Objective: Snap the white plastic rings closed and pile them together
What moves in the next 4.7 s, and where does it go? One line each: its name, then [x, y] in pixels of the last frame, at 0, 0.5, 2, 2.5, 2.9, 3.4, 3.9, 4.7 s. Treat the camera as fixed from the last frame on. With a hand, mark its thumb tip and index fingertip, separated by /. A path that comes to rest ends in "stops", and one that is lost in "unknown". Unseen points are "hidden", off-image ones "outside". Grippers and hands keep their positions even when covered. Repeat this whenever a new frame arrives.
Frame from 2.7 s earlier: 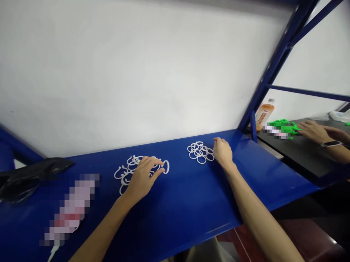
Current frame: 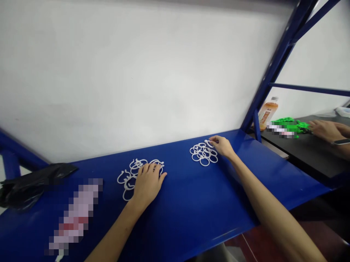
white plastic snap ring: hidden [163, 168] [175, 177] [176, 182] [175, 184] [197, 150] [199, 149] hidden
white plastic snap ring: hidden hidden [164, 177] [167, 172] [167, 172] [167, 172] [169, 172] [174, 182]
left hand: [165, 172]/[161, 166] [165, 176]/[166, 176] [171, 174]/[170, 170] [172, 178]/[173, 178] [171, 177]/[173, 179] [169, 178]/[169, 171] [169, 176]/[170, 167] [172, 175]/[172, 174]
right hand: [211, 142]/[209, 141] [211, 144]/[209, 145] [178, 172]/[172, 170] [176, 176]/[169, 178] [175, 180]/[170, 181] [196, 150]/[198, 152] [197, 149]/[197, 151] [174, 178]/[171, 178]

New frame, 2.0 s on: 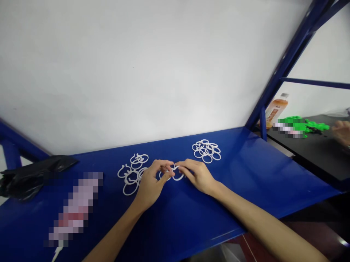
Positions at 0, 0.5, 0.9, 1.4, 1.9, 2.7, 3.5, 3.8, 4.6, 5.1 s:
white plastic snap ring: [177, 173] [178, 178] [177, 181] [200, 147] [202, 145] hidden hidden hidden hidden hidden
white plastic snap ring: [166, 173] [169, 168] [169, 168] [169, 168] [170, 168] [175, 178] [176, 183] [175, 172] [200, 138] [200, 142]
left hand: [173, 170]/[172, 166] [175, 175]/[175, 175] [173, 173]/[175, 176] [170, 174]/[171, 167] [171, 172]/[172, 163] [174, 171]/[174, 170] [171, 172]/[170, 181] [172, 169]/[172, 164] [167, 177]/[168, 161] [164, 177]/[166, 168]
right hand: [180, 168]/[174, 167] [179, 172]/[171, 174] [177, 177]/[171, 177] [199, 147]/[201, 149] [200, 145]/[200, 147] [176, 174]/[173, 174] [178, 177]/[173, 178] [176, 169]/[177, 170] [204, 138]/[203, 138] [206, 140]/[205, 140]

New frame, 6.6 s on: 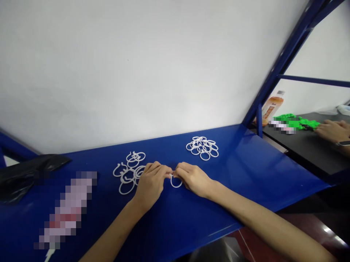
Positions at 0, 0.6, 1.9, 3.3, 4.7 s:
white plastic snap ring: [176, 180] [199, 143] hidden hidden hidden
white plastic snap ring: hidden hidden hidden [167, 163] [170, 174]
left hand: [167, 170]/[171, 176] [158, 171]/[157, 163] [149, 160]/[152, 162] [171, 170]/[164, 175] [161, 166]/[165, 171]
right hand: [177, 174]/[176, 179] [198, 144]/[198, 146] [156, 184]/[157, 178] [171, 161]/[172, 161] [170, 168]/[168, 172]

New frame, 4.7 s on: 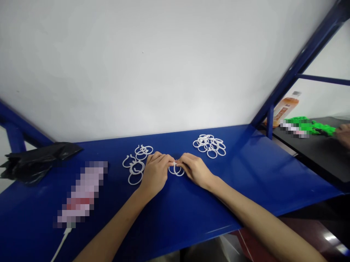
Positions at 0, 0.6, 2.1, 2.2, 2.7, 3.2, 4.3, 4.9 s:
white plastic snap ring: [179, 169] [180, 158] [204, 140] hidden hidden hidden hidden hidden
white plastic snap ring: [173, 168] [173, 168] [175, 162] [176, 162] [178, 169] [177, 162] [181, 170] [182, 173]
left hand: [170, 160]/[174, 165] [178, 163]/[178, 166] [176, 167]/[176, 154] [177, 166]/[176, 153] [176, 160]/[176, 162] [173, 157]/[171, 158] [176, 161]/[178, 165] [177, 166]/[180, 172]
right hand: [179, 163]/[177, 166] [182, 157]/[180, 156] [201, 140]/[200, 142] [186, 155]/[184, 153] [181, 164]/[179, 165] [176, 168]/[174, 158] [181, 164]/[174, 165] [181, 167]/[174, 170]

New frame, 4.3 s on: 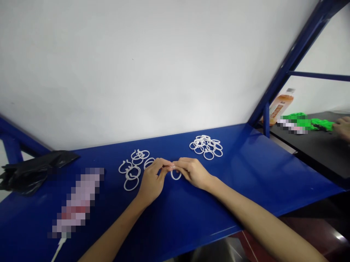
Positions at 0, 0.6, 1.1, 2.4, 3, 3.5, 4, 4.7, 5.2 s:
white plastic snap ring: [176, 173] [177, 176] [176, 177] [171, 161] [212, 142] hidden hidden hidden hidden
left hand: [171, 164]/[172, 168] [171, 170]/[174, 175] [171, 166]/[168, 162] [168, 167]/[172, 166] [149, 156]/[155, 155] [144, 162]/[153, 159] [146, 163]/[157, 157] [150, 156]/[151, 155] [157, 156]/[156, 154]
right hand: [175, 168]/[168, 168] [175, 170]/[169, 174] [174, 171]/[168, 171] [179, 167]/[174, 166] [211, 139]/[211, 141] [213, 137]/[213, 139] [212, 141]/[212, 141] [212, 141]/[212, 141] [212, 138]/[212, 139]

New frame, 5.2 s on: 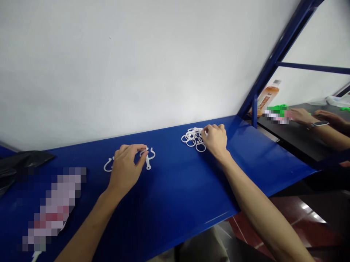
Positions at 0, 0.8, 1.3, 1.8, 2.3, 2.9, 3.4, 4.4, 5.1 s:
white plastic snap ring: [149, 154] [168, 156] [172, 161] [171, 164] [168, 164] [171, 162] [168, 157] [167, 170] [210, 133]
white plastic snap ring: [148, 162] [158, 162] [157, 160] [161, 164] stops
left hand: [147, 151]/[146, 148] [163, 163]/[163, 154] [161, 163]/[163, 158] [163, 162]/[165, 160] [160, 160]/[162, 159] [163, 160]/[166, 157] [161, 159]/[164, 156] [157, 159]/[160, 159] [164, 169]/[163, 162]
right hand: [204, 130]/[205, 131] [171, 155]/[169, 155] [172, 156]/[169, 156] [169, 157]/[167, 156] [168, 161]/[167, 163] [169, 156]/[165, 158] [167, 156]/[163, 152] [166, 164]/[164, 167] [209, 131]/[209, 132]

